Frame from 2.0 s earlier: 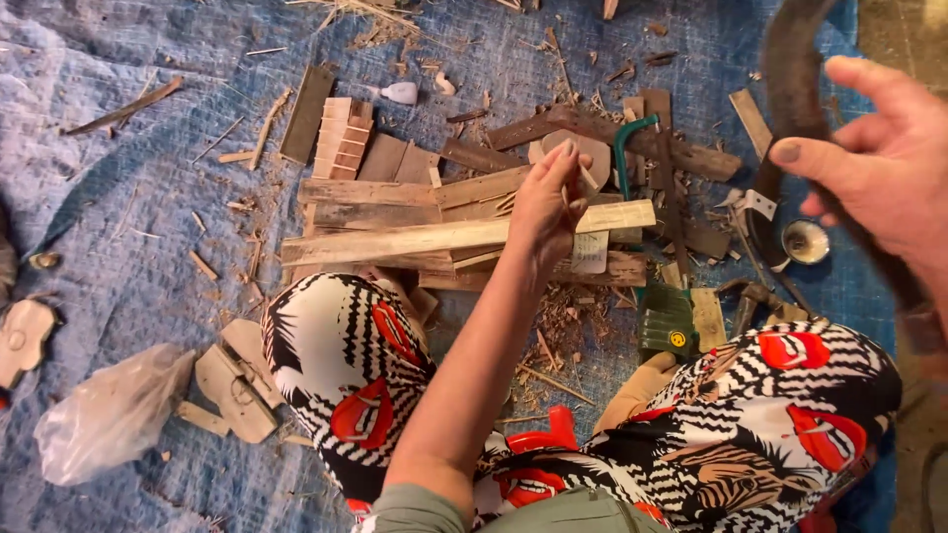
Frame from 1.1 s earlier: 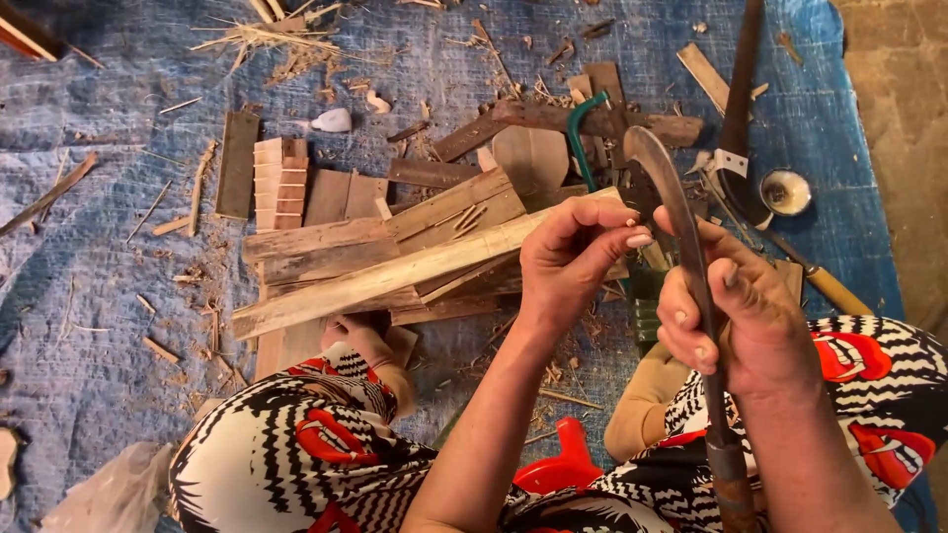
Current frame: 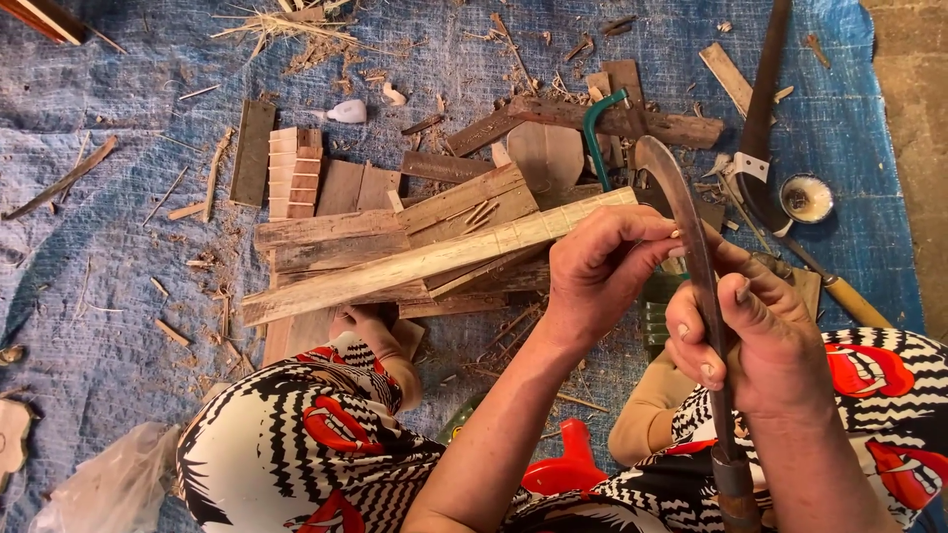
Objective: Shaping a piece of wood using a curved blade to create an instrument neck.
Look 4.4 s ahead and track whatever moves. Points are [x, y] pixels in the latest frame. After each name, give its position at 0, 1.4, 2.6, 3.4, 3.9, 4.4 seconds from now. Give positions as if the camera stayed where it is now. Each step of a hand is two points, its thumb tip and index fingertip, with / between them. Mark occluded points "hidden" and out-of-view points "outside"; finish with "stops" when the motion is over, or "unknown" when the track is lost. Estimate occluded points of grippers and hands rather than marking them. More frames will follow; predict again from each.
curved blade knife with wooden handle: [715, 338] [734, 321] [716, 336] [719, 335] [712, 337] [685, 338]
small thin wood sliver: [677, 234] [707, 244] [681, 251] [686, 263] [687, 257] [688, 241]
left hand: [676, 249]/[668, 235] [694, 257]/[697, 244] [663, 255]/[676, 250] [667, 260]/[679, 254] [672, 253]/[683, 242] [663, 262]/[689, 223]
right hand: [736, 284]/[690, 226] [762, 280]/[732, 250] [743, 291]/[704, 259] [741, 290]/[704, 254] [730, 290]/[705, 247] [679, 313]/[695, 232]

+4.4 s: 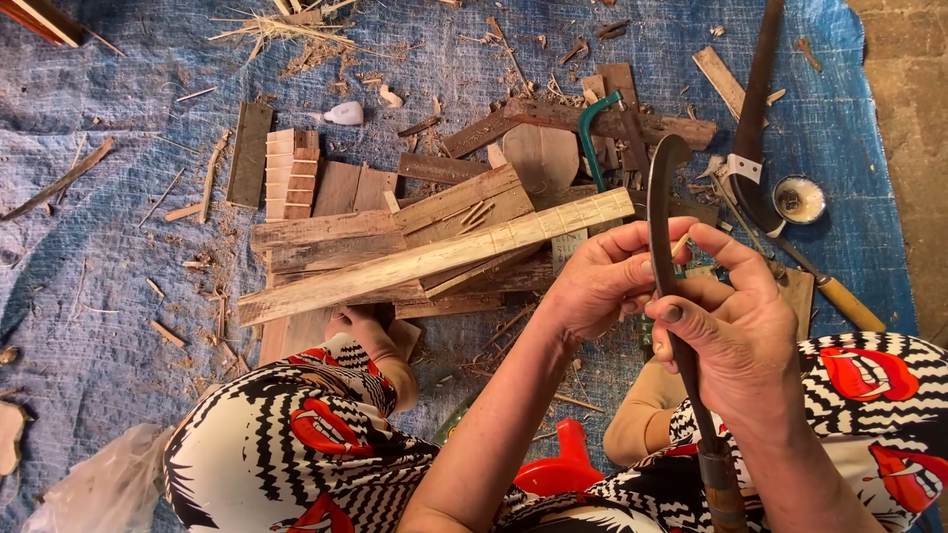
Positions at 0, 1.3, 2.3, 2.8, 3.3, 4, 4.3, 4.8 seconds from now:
curved blade knife with wooden handle: [680, 338] [737, 334] [780, 397] [797, 421] [785, 391] [775, 369] [755, 352] [751, 355]
small thin wood sliver: [681, 243] [661, 276] hidden hidden hidden [479, 210] [479, 210] hidden
thin split wood splinter: hidden [735, 256] hidden hidden hidden hidden [783, 293] hidden
left hand: [658, 264]/[683, 225] [652, 232]/[713, 247] [479, 230]/[473, 221] [448, 222]/[446, 207] [484, 214]/[497, 197] [459, 224]/[455, 238] [456, 229]/[453, 235] [605, 224]/[610, 203]
right hand: [672, 312]/[689, 233] [754, 286]/[736, 259] unknown

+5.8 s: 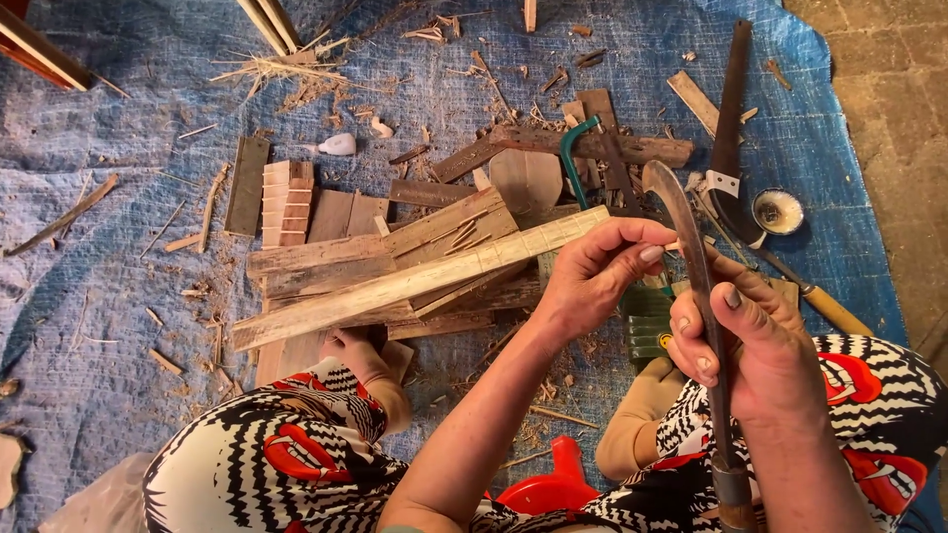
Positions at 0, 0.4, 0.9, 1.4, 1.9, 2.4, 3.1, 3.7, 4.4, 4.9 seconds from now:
curved blade knife with wooden handle: [715, 355] [716, 355] [723, 352] [707, 354] [692, 355] [687, 352] [744, 377] [776, 416] [778, 409] [740, 401]
left hand: [655, 255]/[667, 240] [659, 257]/[673, 244] [660, 255]/[675, 242] [543, 222]/[555, 206] [463, 229]/[461, 221] [473, 216]/[471, 218] [637, 243]/[639, 224] [674, 259]/[693, 250] [564, 392]/[568, 384] [587, 387]/[582, 384]
right hand: [727, 296]/[690, 250] [728, 300]/[700, 256] [731, 301]/[697, 254] [718, 309]/[685, 259] [701, 310]/[678, 262] [688, 306]/[668, 260] [766, 317]/[703, 254] [802, 317]/[727, 268] [792, 341]/[731, 291] [744, 331]/[696, 290]

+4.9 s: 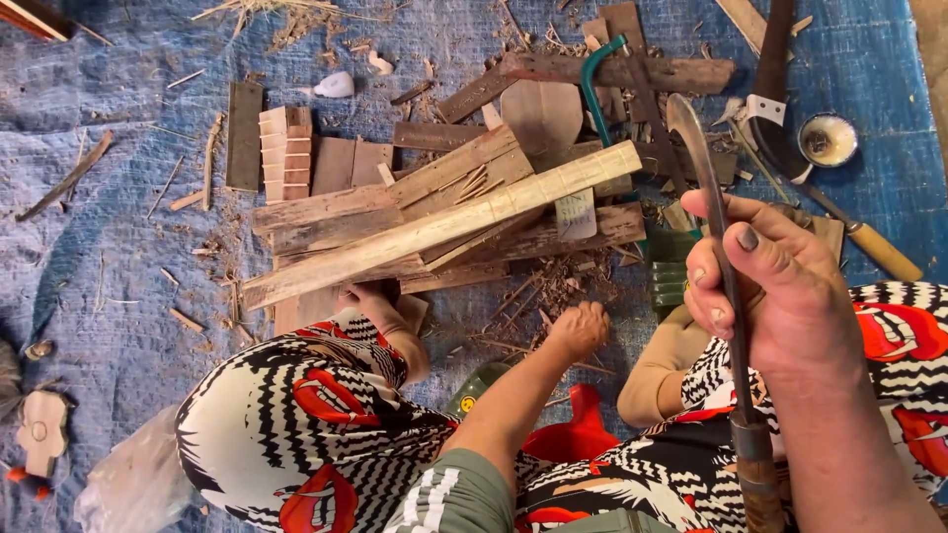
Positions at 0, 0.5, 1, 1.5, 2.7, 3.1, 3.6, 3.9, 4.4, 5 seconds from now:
curved blade knife with wooden handle: [733, 311] [730, 305] [721, 302] [746, 301] [756, 294] [752, 293] [749, 294] [757, 292] [750, 293] [748, 294]
small thin wood sliver: hidden hidden hidden [631, 226] [714, 167] [715, 167] [711, 185] [721, 187] [707, 194] [711, 193]
left hand: [597, 322]/[592, 319] [569, 297]/[568, 299] [599, 313]/[594, 314] [632, 233]/[625, 232] [700, 186]/[711, 160] [700, 185]/[712, 161] [697, 194]/[708, 178] [707, 204]/[717, 182] [694, 204]/[699, 189] [699, 206]/[703, 185]
right hand: [741, 238]/[696, 201] [743, 224]/[700, 189] [725, 227]/[687, 192] [756, 223]/[711, 179] [771, 225]/[731, 168] [767, 226]/[729, 172] [770, 234]/[736, 188] [782, 231]/[743, 186] [775, 243]/[718, 185] [769, 243]/[729, 186]

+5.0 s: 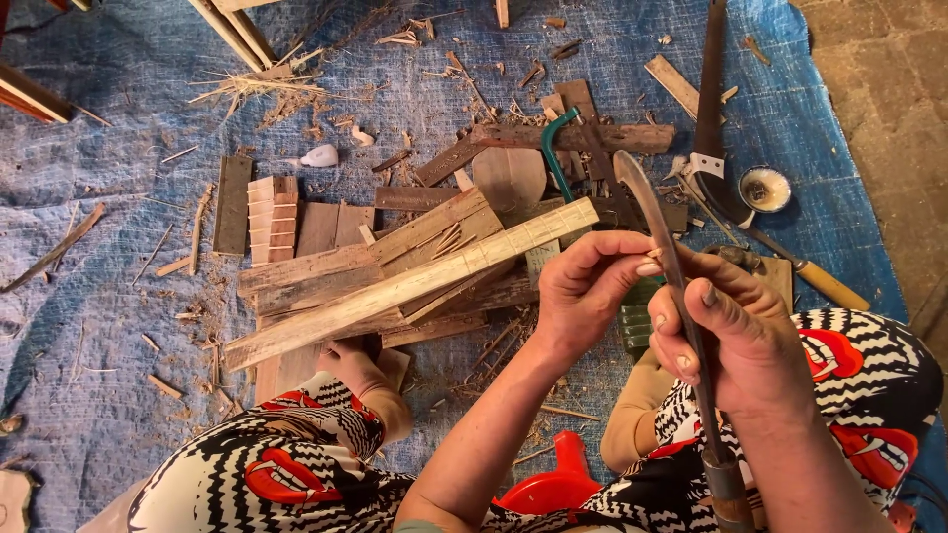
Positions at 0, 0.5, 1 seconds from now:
curved blade knife with wooden handle: [693, 343] [703, 336] [732, 336]
left hand: [646, 265]/[646, 247] [652, 264]/[649, 253] [629, 245]/[629, 225]
right hand: [704, 296]/[666, 248] [703, 278]/[682, 230] [746, 280]/[704, 232]

